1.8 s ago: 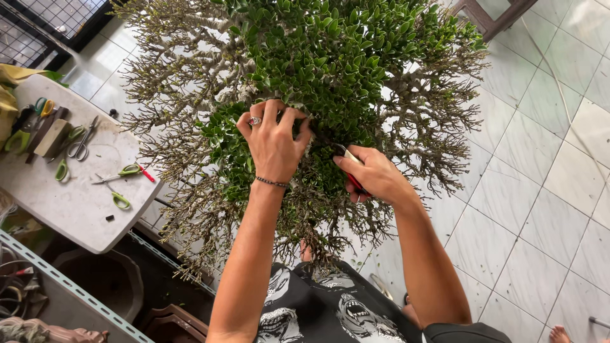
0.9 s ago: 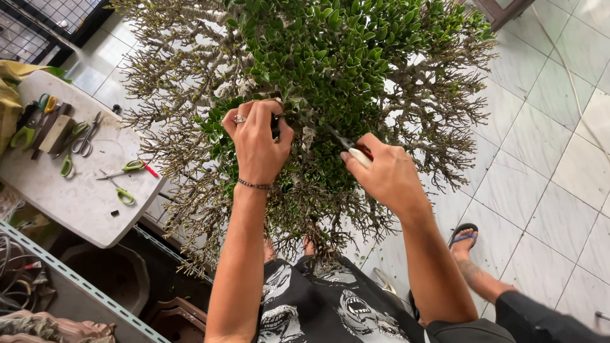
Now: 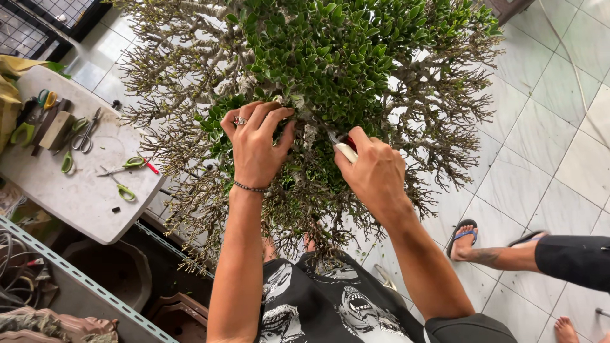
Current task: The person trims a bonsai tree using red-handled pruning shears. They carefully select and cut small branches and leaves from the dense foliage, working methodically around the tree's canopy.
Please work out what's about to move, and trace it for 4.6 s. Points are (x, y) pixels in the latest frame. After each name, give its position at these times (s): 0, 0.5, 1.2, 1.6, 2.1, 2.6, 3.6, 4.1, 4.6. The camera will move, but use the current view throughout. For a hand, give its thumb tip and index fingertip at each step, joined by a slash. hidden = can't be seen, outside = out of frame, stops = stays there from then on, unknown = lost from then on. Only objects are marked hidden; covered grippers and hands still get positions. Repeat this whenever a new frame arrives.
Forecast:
red and white handled pruning shears: (341, 145) (342, 134) (319, 179) (311, 174) (313, 173) (313, 170) (312, 164) (316, 166) (307, 170)
left hand: (294, 121)/(291, 113) (289, 116)/(290, 109) (294, 115)/(288, 113) (291, 115)/(287, 114) (290, 116)/(287, 114) (282, 120)/(288, 113) (275, 121)/(278, 120) stops
right hand: (339, 151)/(350, 146) (348, 153)/(355, 122) (319, 181)/(309, 192) (306, 172)/(304, 188) (305, 171)/(304, 186) (308, 171)/(304, 185) (323, 156)/(301, 172) (318, 165)/(307, 175) (302, 168)/(300, 183)

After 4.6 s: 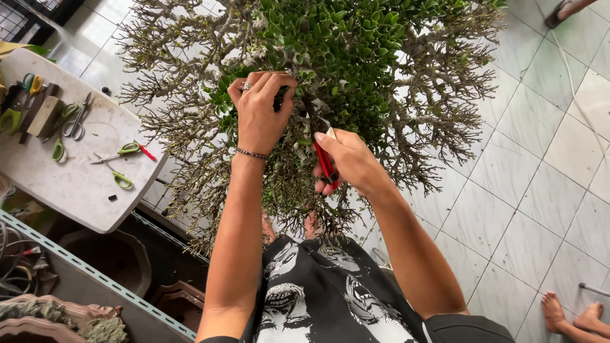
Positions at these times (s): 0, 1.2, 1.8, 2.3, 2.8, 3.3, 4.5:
red and white handled pruning shears: (322, 137) (327, 142) (334, 136) (327, 131) (330, 131) (322, 127) (317, 122)
left hand: (290, 89)/(293, 87) (292, 99)/(292, 97) (284, 99)/(281, 98) (288, 99)/(294, 80) stops
right hand: (318, 135)/(315, 152) (323, 141)/(319, 159) (333, 136)/(327, 154) (322, 131)/(318, 149) (327, 131)/(328, 150) (318, 128)/(319, 145) (312, 121)/(314, 142)

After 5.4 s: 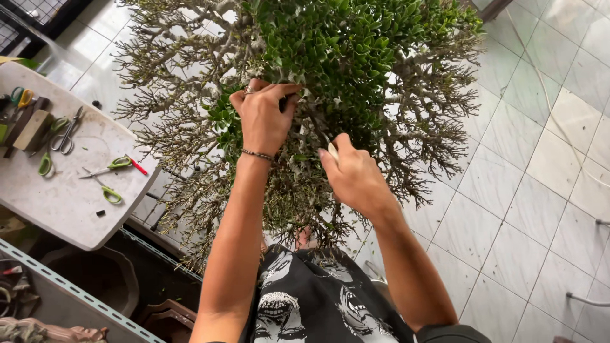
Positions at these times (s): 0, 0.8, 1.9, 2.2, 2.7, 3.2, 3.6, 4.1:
red and white handled pruning shears: (329, 146) (326, 144) (327, 141) (324, 138) (322, 141) (326, 140) (341, 141) (337, 131)
right hand: (323, 152)/(330, 156) (322, 147)/(319, 158) (323, 147)/(323, 157) (318, 144)/(321, 152) (316, 143)/(322, 151) (322, 148)/(325, 154) (334, 145)/(344, 141) (334, 136)/(337, 138)

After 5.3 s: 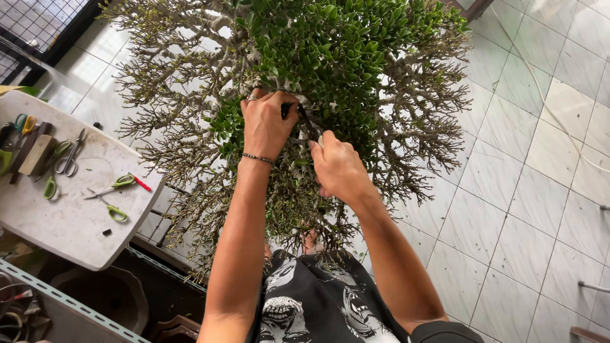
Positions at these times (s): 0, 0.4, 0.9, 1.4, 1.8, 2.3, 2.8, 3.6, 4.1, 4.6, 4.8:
red and white handled pruning shears: (316, 139) (316, 138) (418, 192) (372, 172) (349, 122) (341, 121) (344, 122) (334, 122) (334, 120) (327, 117) (353, 104)
left hand: (295, 108)/(295, 104) (293, 105)/(291, 100) (149, 231)/(143, 236) (179, 233)/(162, 220) (307, 147)/(306, 122) (300, 139)/(302, 112) (295, 136)/(294, 119) (294, 134)/(294, 118) (293, 134)/(294, 119) (294, 135)/(294, 117) (294, 129)/(291, 109)
right hand: (311, 142)/(316, 159) (314, 140)/(313, 157) (425, 208)/(403, 185) (376, 186)/(364, 174) (347, 129)/(347, 126) (342, 128)/(337, 122) (346, 132)/(349, 111) (339, 132)/(338, 112) (340, 131)/(336, 108) (331, 127)/(329, 107) (353, 119)/(356, 97)

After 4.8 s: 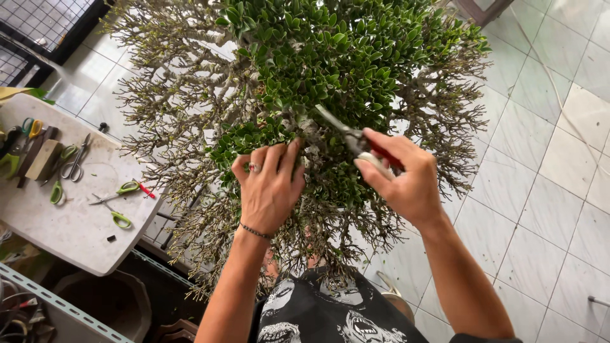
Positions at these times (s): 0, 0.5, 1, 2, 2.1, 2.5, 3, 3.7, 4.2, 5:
red and white handled pruning shears: (360, 145) (414, 213) (414, 250) (422, 242) (423, 240) (416, 227) (358, 234) (362, 221) (364, 207) (363, 203)
left hand: (297, 165)/(293, 144) (296, 148)/(302, 143) (295, 143)/(295, 141) (319, 184)/(303, 177) (316, 183)/(304, 181) (209, 256)/(203, 253) (197, 298)/(179, 286) unknown
right hand: (359, 163)/(364, 137) (408, 230)/(416, 206) (412, 263)/(416, 241) (419, 254)/(423, 231) (420, 252)/(423, 229) (414, 244)/(419, 217) (351, 236)/(372, 216) (356, 231)/(370, 210) (363, 225)/(367, 201) (362, 220)/(366, 196)

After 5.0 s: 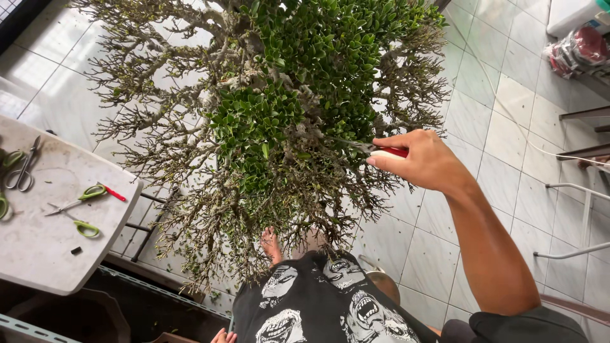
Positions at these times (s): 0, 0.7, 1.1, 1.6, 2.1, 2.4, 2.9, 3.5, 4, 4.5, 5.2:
red and white handled pruning shears: (374, 150) (351, 130) (351, 123) (350, 109) (395, 113) (384, 122) (371, 115) (374, 120) (367, 118) stops
left hand: (219, 325)/(218, 319) (223, 327)/(227, 322) (230, 324)/(232, 319) (227, 323)/(230, 318) (175, 321)/(164, 318) (295, 189)/(291, 169) (358, 142)/(347, 123) stops
right hand: (376, 163)/(374, 146) (349, 134)/(380, 138) (343, 130)/(383, 130) (339, 118)/(363, 123) (400, 126)/(403, 96) (386, 133)/(383, 107) (381, 127)/(372, 100) (381, 125)/(375, 126) (365, 119)/(361, 126) (363, 113)/(364, 115) (367, 116)/(366, 123)

